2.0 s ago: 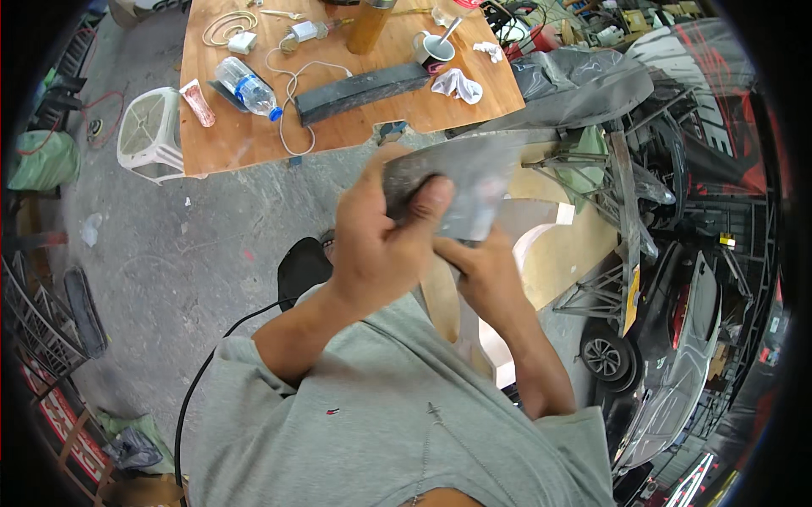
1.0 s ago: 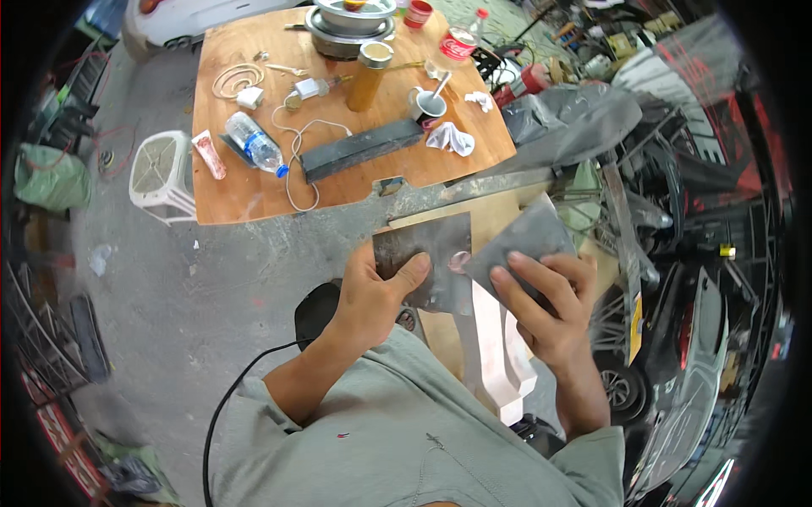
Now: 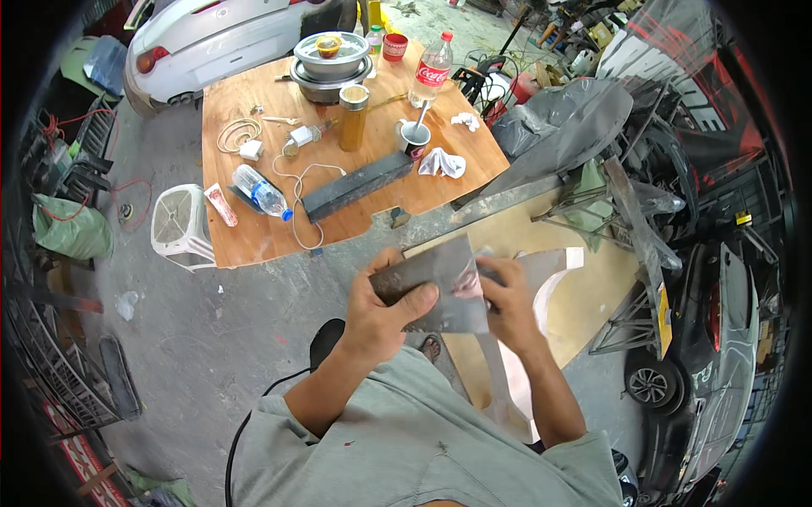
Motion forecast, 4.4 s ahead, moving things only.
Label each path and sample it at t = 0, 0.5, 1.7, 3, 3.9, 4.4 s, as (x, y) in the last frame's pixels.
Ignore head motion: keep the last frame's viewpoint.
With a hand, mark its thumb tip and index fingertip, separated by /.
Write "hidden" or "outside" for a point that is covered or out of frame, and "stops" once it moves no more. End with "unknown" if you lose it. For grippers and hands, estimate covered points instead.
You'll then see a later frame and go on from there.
metal putty spreader: (434, 285) (436, 257) (457, 254) (428, 194) (446, 254) (452, 254)
metal putty spreader: (488, 276) (475, 296) (537, 220) (484, 266) (526, 222) hidden
left hand: (427, 282)/(417, 272) (437, 249)/(432, 234) (452, 236)/(444, 222) (426, 185)/(421, 187) (443, 242)/(435, 237) (439, 236)/(433, 229)
right hand: (498, 292)/(470, 265) (486, 327)/(452, 299) (542, 259)/(528, 244) (496, 300)/(460, 288) (527, 275)/(504, 250) (509, 262)/(486, 233)

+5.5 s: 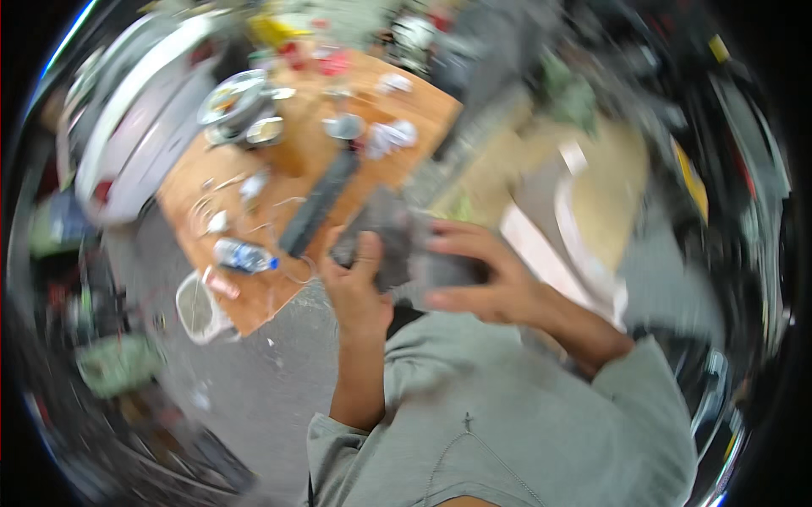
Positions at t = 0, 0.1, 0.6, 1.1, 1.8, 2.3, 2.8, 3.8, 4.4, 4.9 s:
metal putty spreader: (378, 237) (378, 242) (374, 254) (460, 277) (478, 231) (479, 225) (451, 243) (405, 385) (399, 379) (399, 379)
metal putty spreader: (447, 261) (429, 253) (612, 419) (569, 274) (515, 234) (505, 238) (535, 227) (517, 222) (515, 222) (524, 232)
left hand: (372, 227)/(365, 222) (374, 238)/(369, 230) (359, 256)/(347, 239) (453, 276)/(450, 263) (479, 229)/(473, 228) (480, 225)/(474, 223) (451, 240)/(440, 239) (406, 382)/(403, 382) (399, 379)/(395, 377) (401, 378)/(397, 375)
right hand: (461, 288)/(431, 293) (449, 286)/(415, 274) (618, 414)/(619, 403) (576, 285)/(562, 266) (520, 250)/(505, 235) (510, 250)/(501, 246) (541, 236)/(531, 227) (526, 227)/(516, 218) (523, 226)/(514, 217) (531, 240)/(522, 227)

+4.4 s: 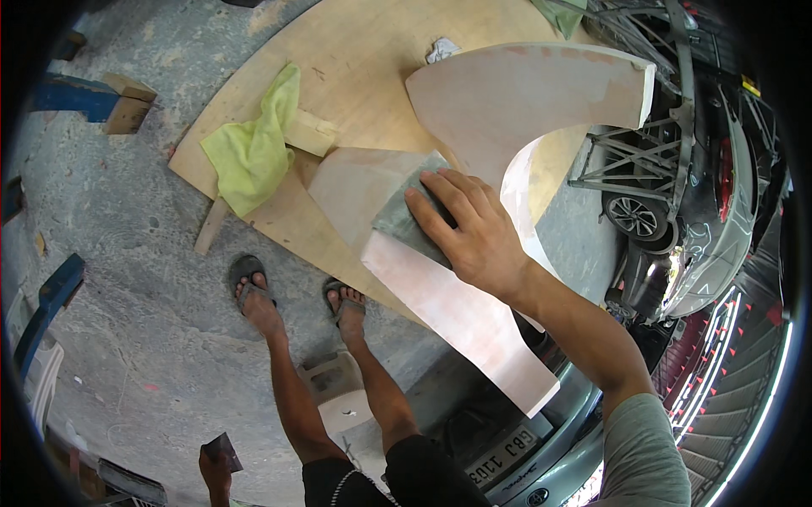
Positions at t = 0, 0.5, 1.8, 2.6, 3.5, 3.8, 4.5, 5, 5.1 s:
metal putty spreader: (222, 452) (222, 453) (422, 311) (345, 290) (219, 327) (227, 327) (402, 335) (272, 345) (279, 348)
metal putty spreader: (419, 208) (437, 230) (478, 418) (487, 329) (428, 240) (435, 253) (453, 381) (423, 207) (419, 212)
left hand: (222, 455)/(216, 448) (224, 453)/(218, 445) (432, 319)/(406, 276) (342, 293)/(315, 261) (219, 327)/(201, 318) (227, 331)/(206, 319) (405, 344)/(385, 311) (263, 359)/(238, 314) (270, 358)/(247, 315)
right hand: (441, 226)/(419, 195) (450, 253)/(435, 219) (460, 446)/(487, 474) (481, 361)/(471, 353) (424, 279)/(414, 259) (440, 291)/(424, 271) (449, 396)/(453, 410) (420, 244)/(405, 228) (417, 244)/(399, 230)

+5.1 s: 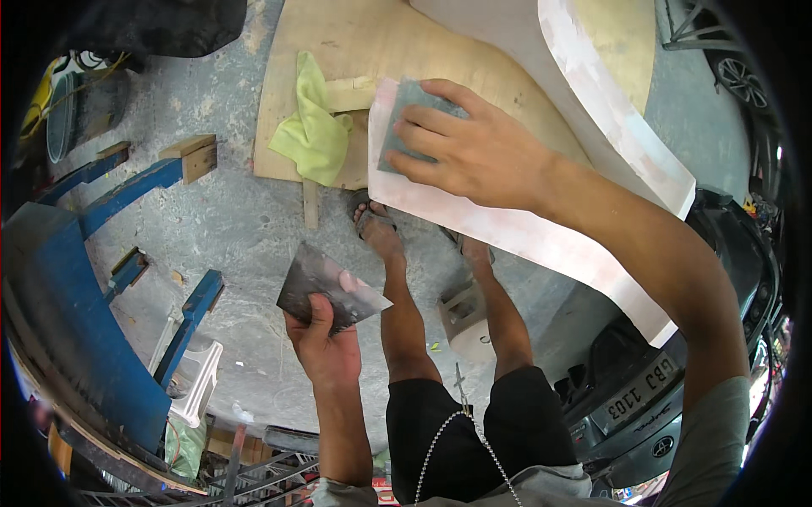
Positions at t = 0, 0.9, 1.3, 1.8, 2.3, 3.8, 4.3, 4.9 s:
metal putty spreader: (329, 290) (425, 262) (465, 236) (439, 254) (257, 268) (354, 262) (415, 294) (325, 309)
metal putty spreader: (422, 129) (587, 292) (558, 291) (555, 282) (458, 159) (550, 233) (543, 256) (448, 10)
left hand: (314, 299)/(301, 270) (409, 271)/(399, 236) (467, 240)/(446, 212) (435, 266)/(405, 248) (245, 280)/(226, 271) (341, 268)/(324, 252) (398, 300)/(380, 261) (315, 310)/(310, 302)
right hand: (438, 161)/(407, 155) (565, 299)/(574, 270) (548, 320)/(553, 311) (565, 322)/(544, 309) (469, 212)/(440, 193) (559, 263)/(528, 242) (570, 281)/(524, 276) outside

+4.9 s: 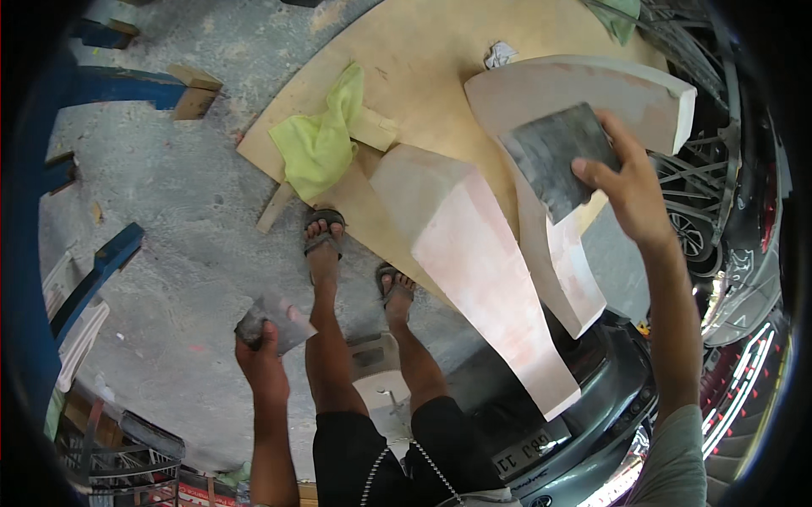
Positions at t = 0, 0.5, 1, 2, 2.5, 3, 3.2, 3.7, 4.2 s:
metal putty spreader: (275, 324) (250, 310) (252, 303) (473, 359) (408, 393) (392, 440) (395, 435) (470, 453) (507, 383)
metal putty spreader: (558, 158) (482, 166) (504, 120) (561, 398) (470, 411) (422, 460) (443, 462) (499, 451) (550, 430)
left hand: (268, 323)/(258, 310) (256, 307)/(249, 298) (255, 299)/(251, 295) (473, 370)/(452, 322) (403, 408)/(394, 371) (378, 442)/(401, 420) (386, 460)/(387, 422) (457, 461)/(481, 454) (510, 387)/(505, 371)
right hand: (580, 163)/(572, 115) (491, 152)/(477, 130) (512, 117)/(501, 98) (548, 410)/(583, 383) (467, 420)/(471, 401) (425, 471)/(431, 446) (452, 473)/(444, 437) (507, 459)/(499, 426) (539, 447)/(562, 433)

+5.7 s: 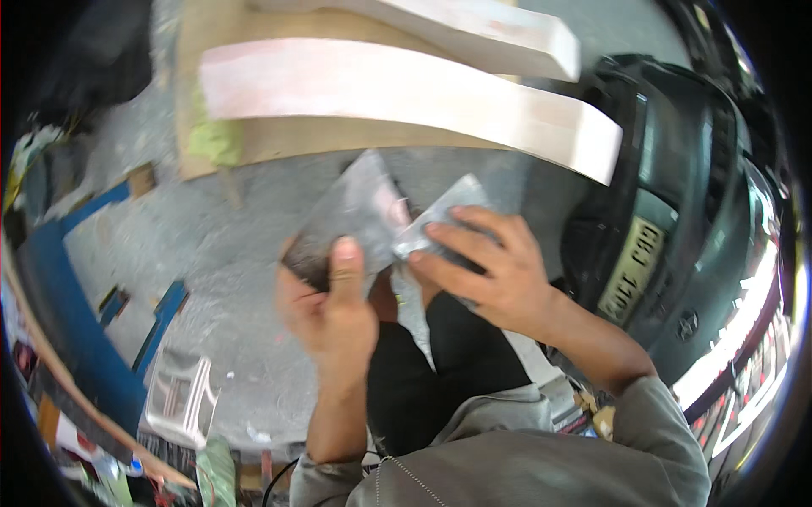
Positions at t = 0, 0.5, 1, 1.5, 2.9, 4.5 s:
metal putty spreader: (351, 222) (414, 175) (330, 165) (377, 159) (363, 158) (437, 175)
metal putty spreader: (449, 231) (537, 211) (461, 289) (607, 125) (605, 111) (508, 202)
left hand: (338, 240)/(323, 228) (401, 181)/(390, 161) (318, 170)/(309, 156) (363, 165)/(369, 161) (351, 157)/(350, 161) (433, 178)/(422, 165)
right hand: (459, 280)/(428, 263) (547, 231)/(526, 191) (493, 308)/(454, 287) (627, 136)/(608, 114) (619, 136)/(600, 126) (519, 247)/(501, 199)

